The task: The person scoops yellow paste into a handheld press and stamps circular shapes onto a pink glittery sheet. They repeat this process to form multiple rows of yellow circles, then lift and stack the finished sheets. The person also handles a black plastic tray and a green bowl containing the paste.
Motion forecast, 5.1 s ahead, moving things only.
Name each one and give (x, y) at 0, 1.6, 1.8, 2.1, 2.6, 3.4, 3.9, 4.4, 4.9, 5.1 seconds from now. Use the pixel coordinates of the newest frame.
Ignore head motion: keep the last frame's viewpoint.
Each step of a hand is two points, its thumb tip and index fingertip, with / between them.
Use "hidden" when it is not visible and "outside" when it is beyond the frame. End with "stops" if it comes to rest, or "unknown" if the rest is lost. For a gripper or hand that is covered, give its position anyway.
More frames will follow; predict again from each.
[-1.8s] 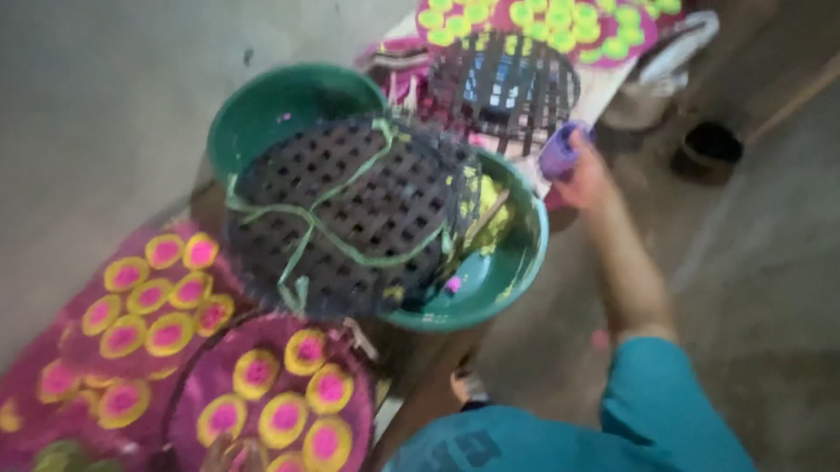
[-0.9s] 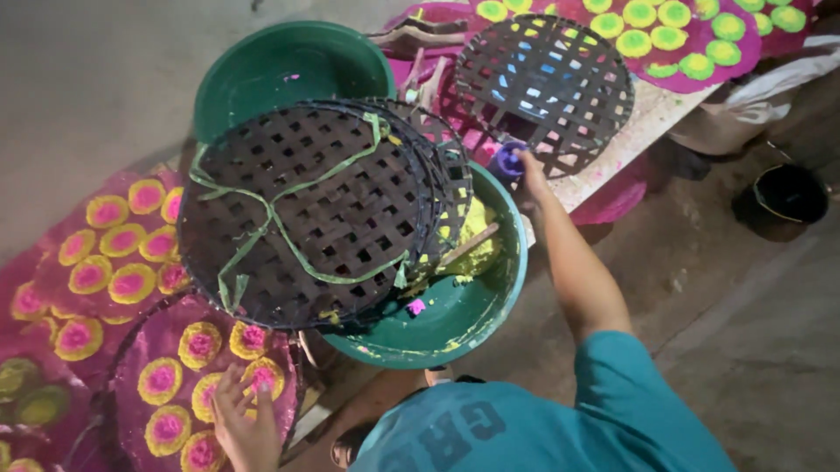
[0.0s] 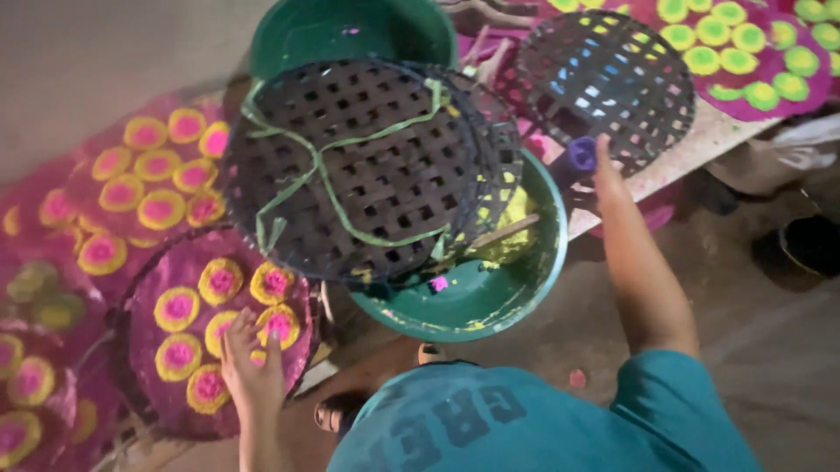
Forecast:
pink sheet with pink-centred yellow circles: (220, 328) (205, 344) (98, 403) (108, 405) (108, 405) (108, 405) (108, 405) (108, 405) hidden hidden
dark woven tray with white string: (210, 334) (210, 334) (210, 334) (210, 334) (313, 330) (314, 430) (468, 337) (646, 276) (739, 284) (771, 214)
small blue-purple cup: (583, 155) hidden hidden hidden hidden hidden hidden (601, 141) stops
left hand: (274, 329)/(247, 308) (80, 407)/(78, 400) outside outside outside (170, 440)/(159, 430) (286, 402)/(286, 402) (495, 314)/(488, 282) (615, 278)/(602, 244) (638, 252)/(616, 217)
right hand: (606, 138)/(578, 160) (205, 281)/(194, 278) (103, 329)/(87, 324) (197, 362)/(179, 345) (382, 392)/(390, 391) outside/(393, 449) (563, 390)/(551, 372) (810, 380)/(789, 362) outside outside

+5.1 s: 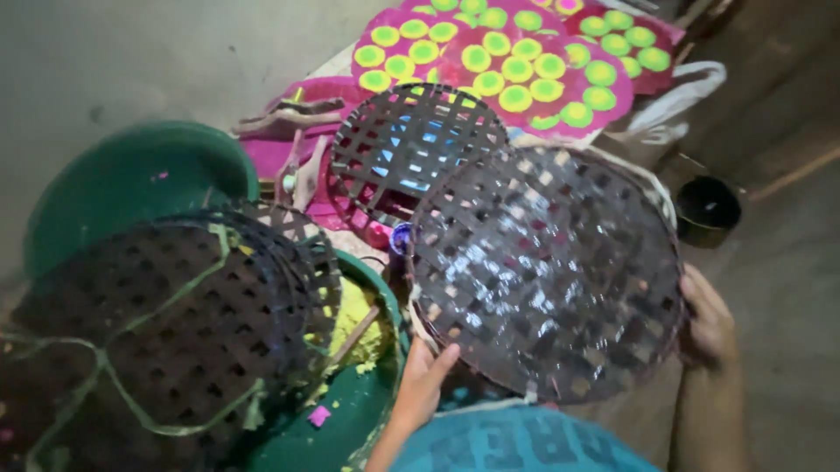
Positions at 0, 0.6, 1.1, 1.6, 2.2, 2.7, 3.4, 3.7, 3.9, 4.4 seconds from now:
dark woven tray with white string: (546, 275) (502, 91) (463, 100) (468, 112) stops
reddish-pink sheet with nine green-centred yellow circles: (512, 72) (512, 72) (512, 72) (512, 72) (509, 79) (507, 86) (523, 57) outside (462, 50) (432, 131)
left hand: (455, 347)/(436, 308) (472, 214)/(460, 211) (481, 206)/(456, 205) (488, 242)/(452, 252) (450, 65)/(444, 61) (445, 89)/(432, 88) (470, 49)/(460, 47) (448, 20)/(441, 17) (397, 90)/(390, 90) (367, 192)/(347, 191)
right hand: (689, 279)/(664, 259) (535, 53)/(523, 47) (462, 78)/(456, 77) (490, 75)/(483, 66) (557, 30)/(566, 29) (562, 31)/(566, 24) outside outside outside (431, 55)/(424, 45)

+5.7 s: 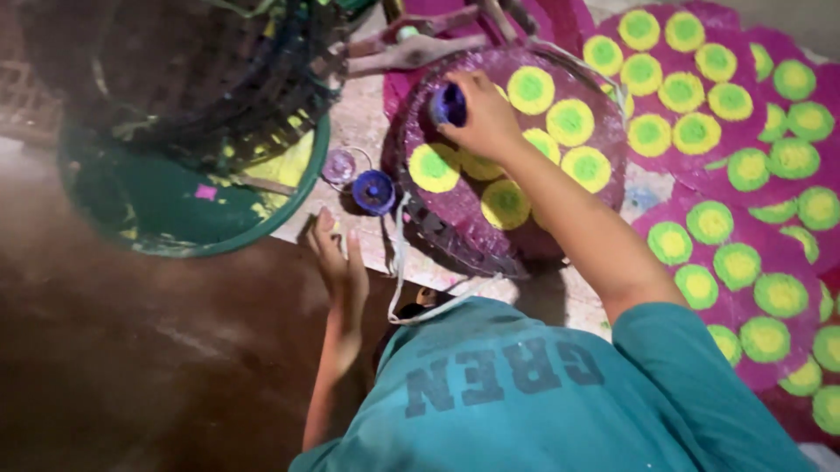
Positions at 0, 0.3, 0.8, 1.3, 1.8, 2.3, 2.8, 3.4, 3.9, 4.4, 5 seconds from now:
dark woven tray with green string: (157, 52) (157, 52) (157, 52) (157, 52) (178, 31) (155, 7) (553, 147) (520, 170) (509, 171) (519, 165) (519, 165)
pink sheet with yellow-centred green circles: (732, 282) (732, 282) (732, 282) (732, 282) (732, 282) (732, 282) (732, 282) (732, 282) (732, 282) (732, 282) (784, 295)
small blue-purple cup: (449, 104) (443, 103) (530, 238) (614, 125) (599, 127) (609, 130) hidden hidden hidden hidden hidden
left hand: (353, 232)/(328, 208) (359, 228)/(337, 204) (363, 226)/(345, 203) (304, 223)/(276, 197) (155, 123)/(160, 137) (104, 92)/(84, 93) (391, 202)/(389, 170) (421, 226)/(406, 199) (407, 230)/(387, 209) (463, 242)/(459, 218) (616, 265)/(611, 238)
right hand: (446, 129)/(453, 77) (435, 128)/(448, 75) (531, 264)/(525, 211) (602, 137)/(645, 88) (606, 140)/(628, 113) (637, 164)/(657, 137) (691, 188)/(673, 164) (623, 178)/(632, 162) (610, 183)/(630, 162) (704, 232)/(725, 211) outside

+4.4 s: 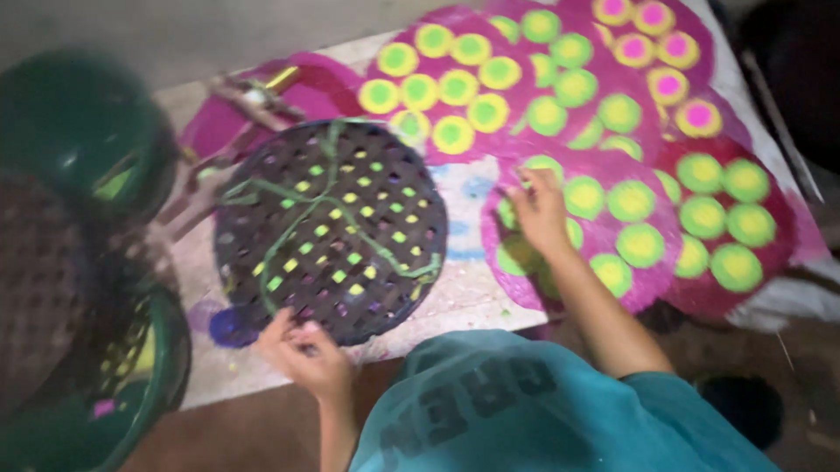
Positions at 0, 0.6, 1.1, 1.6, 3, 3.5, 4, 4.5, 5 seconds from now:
pink sheet with yellow-centred green circles: (584, 233) (565, 224) (589, 229) (427, 190) (302, 233) stops
dark tightly woven tray with blue rim: (39, 295) (39, 295) (39, 295) (39, 295) (39, 295) (39, 295) (39, 295) (39, 295) outside
small dark blue cup: (231, 328) (231, 328) (231, 328) (231, 328) (231, 299) (376, 276) (388, 236) (358, 133) (340, 135)
small pink cup: hidden hidden hidden hidden hidden (257, 279) (226, 202) (211, 208) (211, 208)
left hand: (312, 323)/(292, 307) (488, 248)/(473, 227) (509, 225)/(498, 219) (303, 218)/(305, 225) (264, 317)/(195, 282) (286, 283)/(230, 251) (255, 211)/(205, 190) (153, 270)/(113, 263) outside
right hand: (515, 193)/(519, 169) (675, 206)/(677, 201) (672, 197)/(679, 192) (514, 109)/(515, 106) (337, 231)/(323, 217) (374, 259)/(367, 256) (394, 220)/(382, 215) (371, 119)/(368, 105) (378, 143)/(372, 127)

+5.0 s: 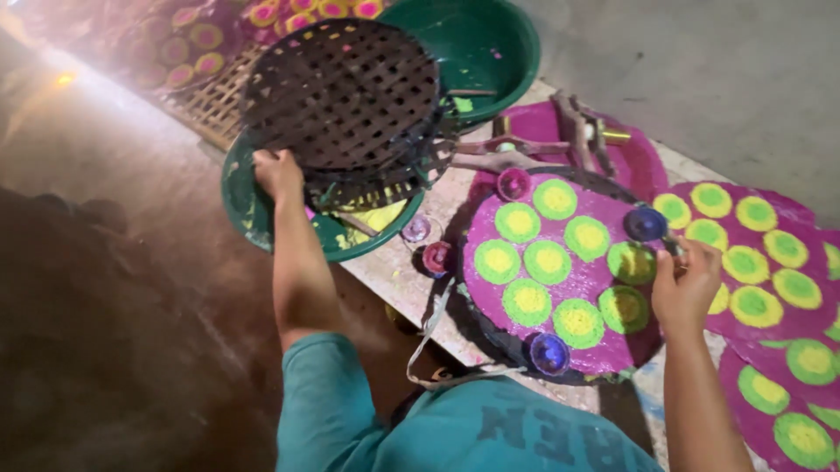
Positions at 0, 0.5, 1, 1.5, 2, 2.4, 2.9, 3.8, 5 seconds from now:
dark tightly woven tray with blue rim: (341, 94) (412, 87) (598, 273) (583, 277) stops
pink sheet with ten green-centred yellow circles: (735, 256) (735, 256) (735, 256) (735, 256) (735, 256) (760, 265) (744, 272) outside (576, 267)
left hand: (282, 146)/(274, 151) (330, 157)/(318, 143) (479, 273)/(480, 259) (467, 285)/(461, 268) (503, 241)/(482, 214) (699, 202)/(704, 194) (676, 200)/(670, 197) outside (462, 208)/(464, 203)
right hand: (663, 255)/(673, 241) (665, 261)/(672, 237) (707, 334)/(698, 333) (677, 328)/(680, 324) (784, 348)/(789, 341) outside outside outside (694, 231)/(705, 220)

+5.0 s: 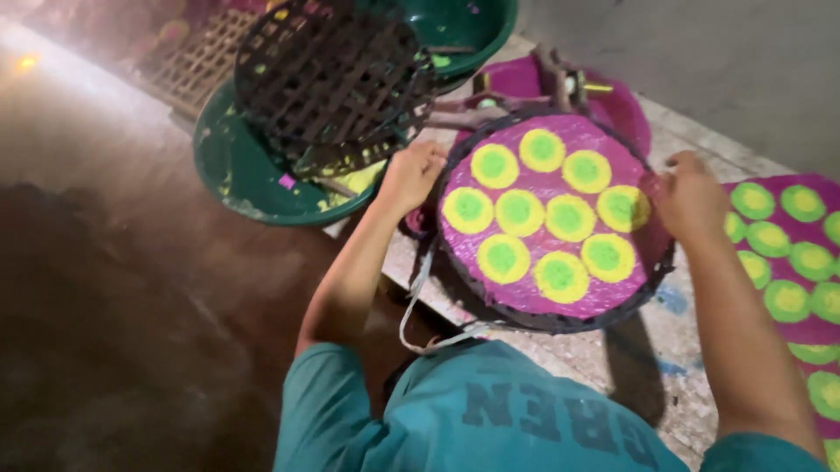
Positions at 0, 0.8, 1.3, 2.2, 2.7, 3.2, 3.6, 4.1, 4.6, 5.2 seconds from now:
dark loosely woven tray: (332, 72) (332, 72) (332, 72) (332, 72) (314, 78) (303, 74) (516, 78) (568, 219) (552, 219) (563, 216)
small red cup: (415, 223) (401, 218) (514, 263) (645, 238) (648, 195) (660, 192) stops
small blue-purple cup: hidden (416, 222) (497, 275) (493, 128) (491, 131) (491, 131) (491, 131) hidden hidden hidden
left hand: (435, 167)/(437, 162) (417, 238)/(400, 192) (507, 296)/(506, 194) (504, 150)/(483, 71) (271, 126)/(230, 110) (251, 118)/(241, 114) (370, 120)/(367, 90) (458, 224)/(451, 197) (438, 222)/(426, 197) (643, 216)/(662, 189)
right hand: (663, 174)/(673, 162) (651, 235)/(651, 230) (522, 250)/(522, 240) (661, 231)/(660, 222) (669, 191)/(679, 182) (652, 196)/(658, 185) (727, 230)/(718, 192) (666, 270)/(677, 253) (648, 271)/(665, 250) outside

